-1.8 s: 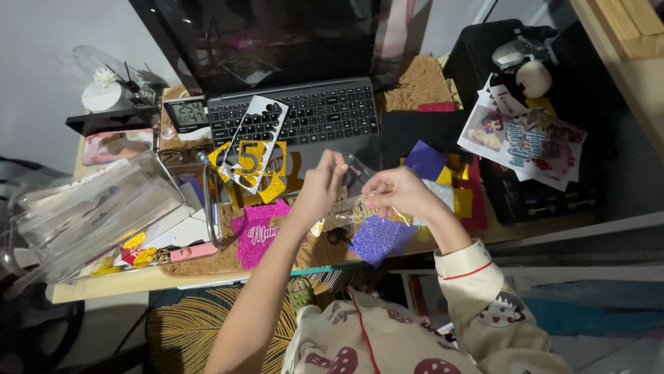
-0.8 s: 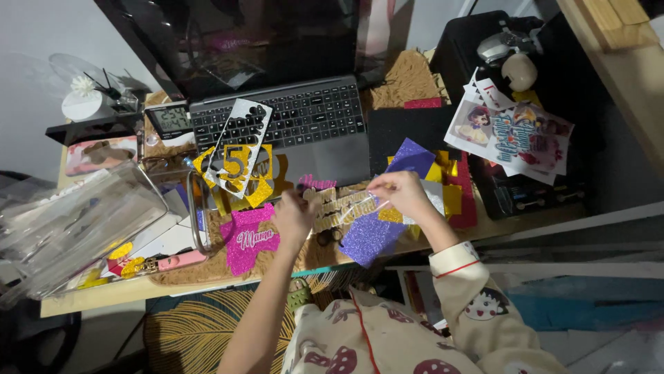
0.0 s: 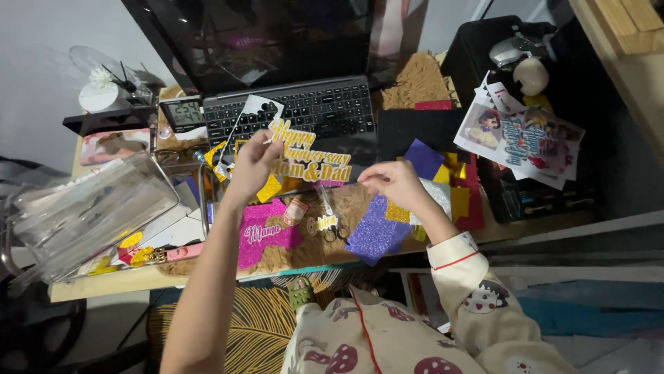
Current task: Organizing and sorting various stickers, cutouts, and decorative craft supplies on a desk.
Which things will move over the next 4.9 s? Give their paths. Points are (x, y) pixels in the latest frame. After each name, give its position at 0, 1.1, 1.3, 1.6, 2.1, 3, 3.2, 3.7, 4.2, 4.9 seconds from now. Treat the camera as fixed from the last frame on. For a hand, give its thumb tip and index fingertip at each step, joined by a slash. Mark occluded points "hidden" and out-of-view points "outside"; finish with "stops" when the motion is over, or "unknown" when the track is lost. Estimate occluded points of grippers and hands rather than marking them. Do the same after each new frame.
clear plastic sleeve: (355, 216) (356, 210) (358, 212) (355, 208) (354, 212) (342, 203) (339, 206) (335, 206) (338, 205) (336, 162)
gold Happy Anniversary Mom & Dad topper: (308, 156) (330, 171) (336, 184) (344, 183) (339, 191) (339, 174) (333, 174) (326, 184) (327, 188) (335, 172)
left hand: (278, 142)/(281, 141) (318, 152)/(321, 152) (331, 163)/(334, 154) (333, 181)/(341, 168) (336, 175)/(348, 166) (317, 171)/(322, 164) (315, 168)/(319, 163) (311, 172)/(315, 168) (310, 164)/(311, 163) (308, 150)/(309, 132)
right hand: (365, 181)/(361, 179) (351, 180)/(348, 175) (350, 179)/(347, 171) (352, 176)/(349, 169) (347, 179)/(342, 176) (356, 167)/(351, 163) (355, 178)/(356, 172) (361, 173)/(355, 162) (359, 159)/(356, 153) (360, 146)/(363, 139)

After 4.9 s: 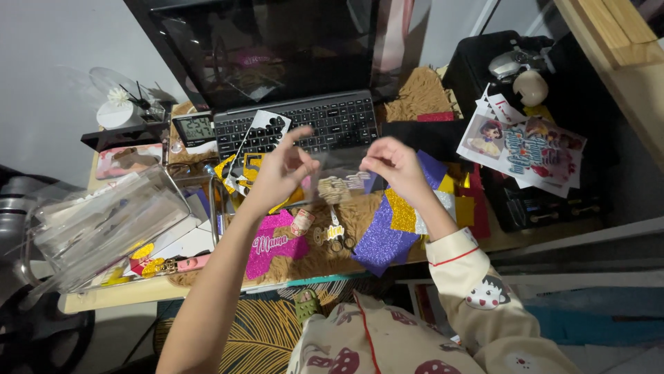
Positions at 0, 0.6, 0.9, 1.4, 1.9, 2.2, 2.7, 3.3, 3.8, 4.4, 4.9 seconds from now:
clear plastic sleeve: (342, 177) (379, 176) (385, 191) (382, 216) (362, 212) (350, 201) (349, 200) (367, 182) (455, 167) (533, 150) (491, 140)
gold Happy Anniversary Mom & Dad topper: (342, 186) (382, 184) (385, 196) (384, 223) (368, 216) (352, 204) (353, 201) (368, 191) (461, 167) (537, 146) (508, 144)
small gold name cutout: (328, 235) (328, 235) (328, 235) (335, 237) (298, 150) (327, 156) (337, 186) (345, 201) hidden hidden hidden
left hand: (315, 165)/(317, 148) (352, 169)/(352, 158) (355, 172)/(355, 166) (334, 239)/(319, 216) (295, 148)/(298, 147) (326, 154)/(324, 157) (327, 191)/(331, 182) (348, 171)/(347, 149) (419, 146)/(419, 148) (464, 153)/(471, 153) (236, 230)/(228, 222)
right hand: (365, 161)/(368, 154) (396, 166)/(397, 158) (397, 177)/(399, 167) (392, 176)/(387, 173) (369, 184)/(362, 187) (363, 179)/(352, 184) (356, 179)/(349, 180) (384, 176)/(384, 161) (457, 179)/(475, 163) (536, 199)/(590, 195) (288, 211)/(279, 205)

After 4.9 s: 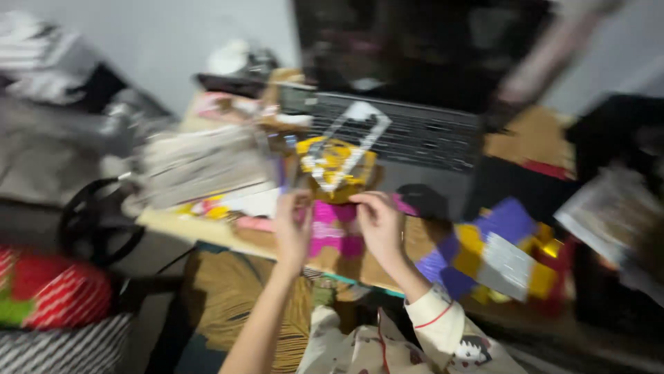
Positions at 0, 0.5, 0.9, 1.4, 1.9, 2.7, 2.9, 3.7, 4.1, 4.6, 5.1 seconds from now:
clear plastic sleeve: hidden hidden hidden (248, 158) (306, 153) (423, 248) (430, 257) (427, 258) (411, 251) (399, 250) (393, 240)
left hand: (309, 202)/(305, 193) (213, 180)/(208, 177) (220, 183)/(215, 175) (207, 176)/(212, 168) (261, 148)/(257, 134) (423, 208)/(441, 230) (439, 244)/(440, 239) (445, 253)/(451, 242) (424, 246)/(427, 237) (409, 237)/(409, 237) (393, 199)/(392, 202)
right hand: (362, 204)/(357, 195) (272, 173)/(258, 154) (274, 162)/(279, 158) (275, 167)/(272, 153) (345, 154)/(346, 152) (449, 239)/(451, 233) (451, 241)/(452, 239) (444, 241)/(452, 236) (435, 241)/(439, 234) (413, 247)/(420, 243) (404, 253)/(404, 231)

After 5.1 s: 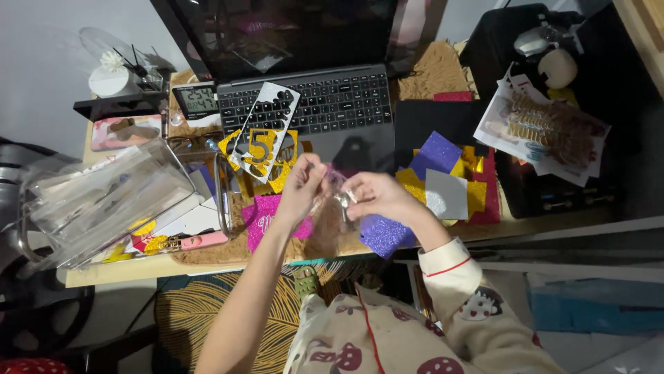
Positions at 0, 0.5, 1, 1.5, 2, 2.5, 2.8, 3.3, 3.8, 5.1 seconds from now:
clear plastic sleeve: (337, 206) (346, 214) (347, 228) (353, 224) (358, 216) (344, 208) (329, 210) (316, 206) (320, 204) (338, 183)
pink Nanny word cutout: (334, 172) (334, 172) (334, 172) (334, 172) (344, 167) (331, 154) (318, 168) (313, 190) (317, 199) (334, 195)
pink and white Mama cutout: (266, 221) (266, 221) (266, 221) (266, 221) (266, 221) (266, 221) (266, 221) (266, 221) (279, 218) (326, 185)
left hand: (323, 167)/(324, 170) (331, 183)/(334, 174) (330, 204)/(328, 191) (324, 181)/(324, 183) (331, 180)/(332, 158) (319, 150)/(323, 144) (317, 160)/(324, 151) (292, 151)/(291, 148) (270, 231)/(264, 212) (309, 165)/(308, 158)
right hand: (352, 214)/(345, 193) (363, 220)/(357, 209) (357, 194)/(353, 187) (369, 194)/(367, 189) (379, 193)/(375, 189) (362, 177)/(359, 174) (346, 175)/(341, 171) (343, 170)/(333, 168) (343, 162)/(337, 160) (361, 143)/(356, 139)

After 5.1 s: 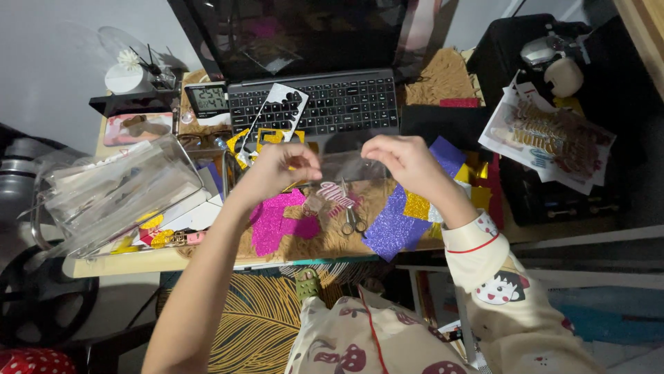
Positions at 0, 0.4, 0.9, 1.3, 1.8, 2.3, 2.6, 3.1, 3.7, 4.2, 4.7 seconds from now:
clear plastic sleeve: (348, 192) (369, 167) (459, 185) (550, 123) (536, 130) stops
pink Nanny word cutout: (345, 205) (353, 199) (465, 192) (612, 118) (598, 146) hidden hidden hidden hidden hidden hidden
pink and white Mama cutout: (336, 194) (351, 195) (467, 184) (606, 133) (593, 151) hidden hidden hidden hidden hidden hidden
small magenta glitter scrap: (286, 198) (286, 198) (286, 198) (286, 198) (286, 198) (274, 204) (274, 206) (358, 182) (347, 159) (362, 168) (362, 168)
left hand: (318, 174)/(317, 167) (341, 147)/(340, 125) (445, 150)/(448, 144) (486, 109)/(491, 113) (434, 158)/(427, 138) (269, 231)/(259, 219) (275, 218)/(274, 208) (336, 190)/(336, 191) (330, 174)/(330, 163) (262, 222)/(256, 213) (209, 242)/(202, 233)
right hand: (370, 154)/(365, 150) (404, 157)/(406, 140) (474, 163)/(481, 158) (552, 174)/(622, 167) (467, 181)/(485, 156) (308, 219)/(303, 208) (305, 218)/(299, 205) (378, 200)/(374, 193) (367, 204)/(363, 188) (343, 213)/(341, 207) (284, 219)/(278, 214)

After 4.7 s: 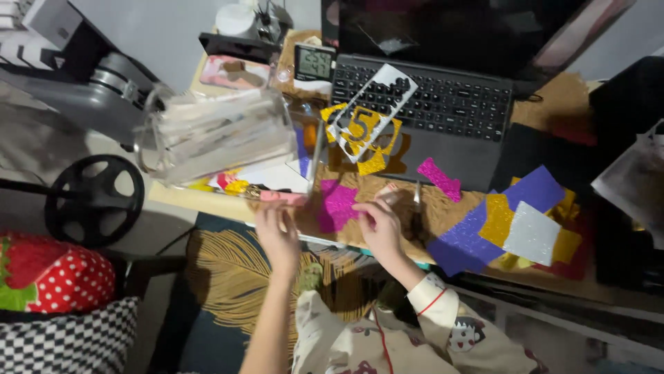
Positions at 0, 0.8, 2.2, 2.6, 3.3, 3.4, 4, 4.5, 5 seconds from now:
clear plastic sleeve: (638, 182) (638, 182) (638, 182) (638, 182) (638, 182) (638, 182) (611, 221) (586, 257) (564, 251)
gold Happy Anniversary Mom & Dad topper: outside outside outside outside outside outside (614, 241) (572, 265) (546, 255)
clear plastic sleeve: outside outside outside outside outside outside hidden hidden (565, 268)
stack of clear plastic sleeves: (220, 135) (244, 128) (612, 206) outside outside outside (659, 95) (645, 99) (645, 99)
left hand: (285, 212)/(283, 201) (174, 158)/(184, 146) (501, 136)/(497, 149) (655, 66)/(652, 84) (578, 174)/(591, 140) (582, 176)/(591, 149) (562, 174)/(577, 161) (552, 267)/(594, 216) (562, 228)/(571, 211)
right hand: (360, 214)/(356, 206) (319, 143)/(323, 145) outside/(659, 295) outside outside outside (610, 141)/(603, 148) outside (567, 286)/(596, 306)

